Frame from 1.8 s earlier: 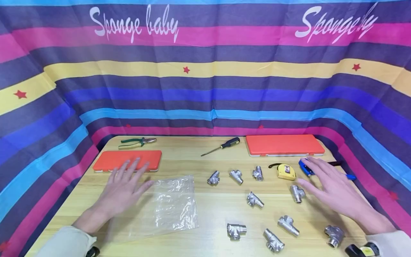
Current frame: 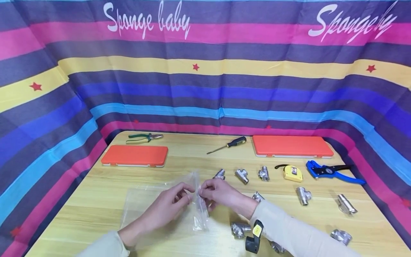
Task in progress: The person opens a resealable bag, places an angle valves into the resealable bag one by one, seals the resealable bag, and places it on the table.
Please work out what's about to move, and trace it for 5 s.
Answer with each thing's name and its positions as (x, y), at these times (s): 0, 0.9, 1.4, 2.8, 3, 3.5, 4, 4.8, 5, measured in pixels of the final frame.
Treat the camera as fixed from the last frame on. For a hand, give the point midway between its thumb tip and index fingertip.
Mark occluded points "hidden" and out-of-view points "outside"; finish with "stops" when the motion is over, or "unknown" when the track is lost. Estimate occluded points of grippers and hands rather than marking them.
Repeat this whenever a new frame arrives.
left hand: (193, 196) (190, 196) (190, 196) (187, 198) (184, 195) (181, 195) (181, 191) (178, 187) (178, 185)
right hand: (197, 197) (194, 199) (192, 199) (192, 201) (194, 198) (195, 199) (192, 197) (197, 214) (192, 213)

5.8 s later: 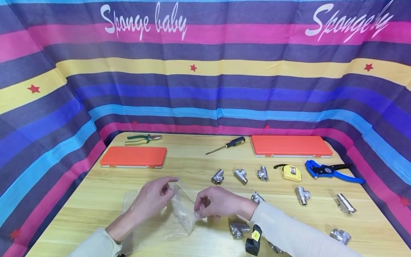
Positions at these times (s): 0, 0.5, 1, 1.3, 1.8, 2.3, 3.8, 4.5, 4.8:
clear resealable plastic bag: (164, 213) (168, 214) (169, 212) (171, 210) (172, 204) (170, 204) stops
left hand: (173, 186) (178, 185) (165, 209) (159, 211) (149, 209) (157, 201) (172, 195) stops
right hand: (194, 218) (185, 203) (193, 199) (194, 192) (198, 186) (193, 188) (195, 193) (264, 197) (264, 206)

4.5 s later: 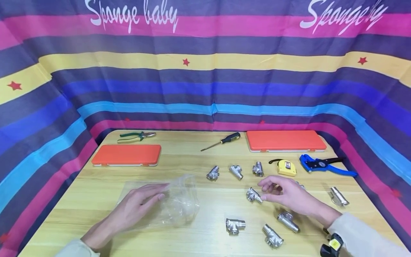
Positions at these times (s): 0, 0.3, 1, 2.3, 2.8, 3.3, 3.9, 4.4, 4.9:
silver angle valve: (254, 196) (254, 196) (239, 192) (170, 209) stops
silver angle valve: (236, 171) (236, 171) (236, 171) (236, 171) (236, 171) (237, 172) (222, 177) (192, 197) (173, 200)
right hand: (260, 193) (259, 202) (246, 194) (201, 189) (242, 181) (240, 181) (229, 183) (197, 199) (192, 199)

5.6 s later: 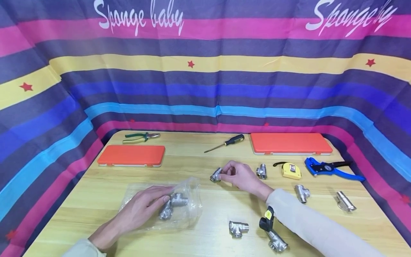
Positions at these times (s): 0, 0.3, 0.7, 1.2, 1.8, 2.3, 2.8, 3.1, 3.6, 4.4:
silver angle valve: (216, 175) (217, 175) (215, 175) (202, 193) (177, 213) (175, 220) stops
silver angle valve: (261, 171) (261, 171) (261, 171) (261, 171) (261, 171) (261, 172) (261, 172) (250, 174) (245, 173) (191, 199)
right hand: (220, 176) (219, 169) (219, 179) (208, 194) (189, 207) (237, 175) (262, 174) (256, 172) (250, 179) (195, 203)

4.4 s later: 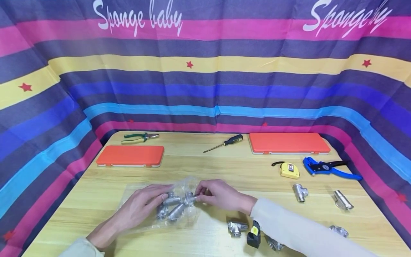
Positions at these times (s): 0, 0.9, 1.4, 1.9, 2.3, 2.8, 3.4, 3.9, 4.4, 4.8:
silver angle valve: (190, 198) (177, 202) (177, 202) (177, 202) (177, 202) (177, 202) (177, 202) hidden hidden hidden
silver angle valve: (300, 192) (300, 192) (300, 192) (302, 193) (301, 193) (279, 191) (200, 197) (181, 204) (178, 206) (178, 206)
right hand: (194, 202) (242, 189) (310, 185) (308, 192) (306, 195) (283, 190) (203, 198) (187, 205) (243, 181) (327, 177)

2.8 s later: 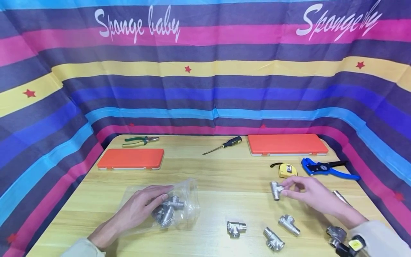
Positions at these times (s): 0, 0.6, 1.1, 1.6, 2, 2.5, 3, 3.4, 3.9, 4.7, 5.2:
silver angle valve: (277, 191) (199, 198) (180, 206) (177, 207) stops
silver angle valve: (340, 196) (340, 196) (340, 196) (340, 196) (340, 196) (339, 199) (328, 190) (273, 183) (208, 191) (177, 196) (177, 196)
right hand: (281, 191) (202, 200) (186, 206) (241, 182) (324, 177) (348, 204) (336, 197) (279, 186) (212, 195) (202, 197) (246, 225)

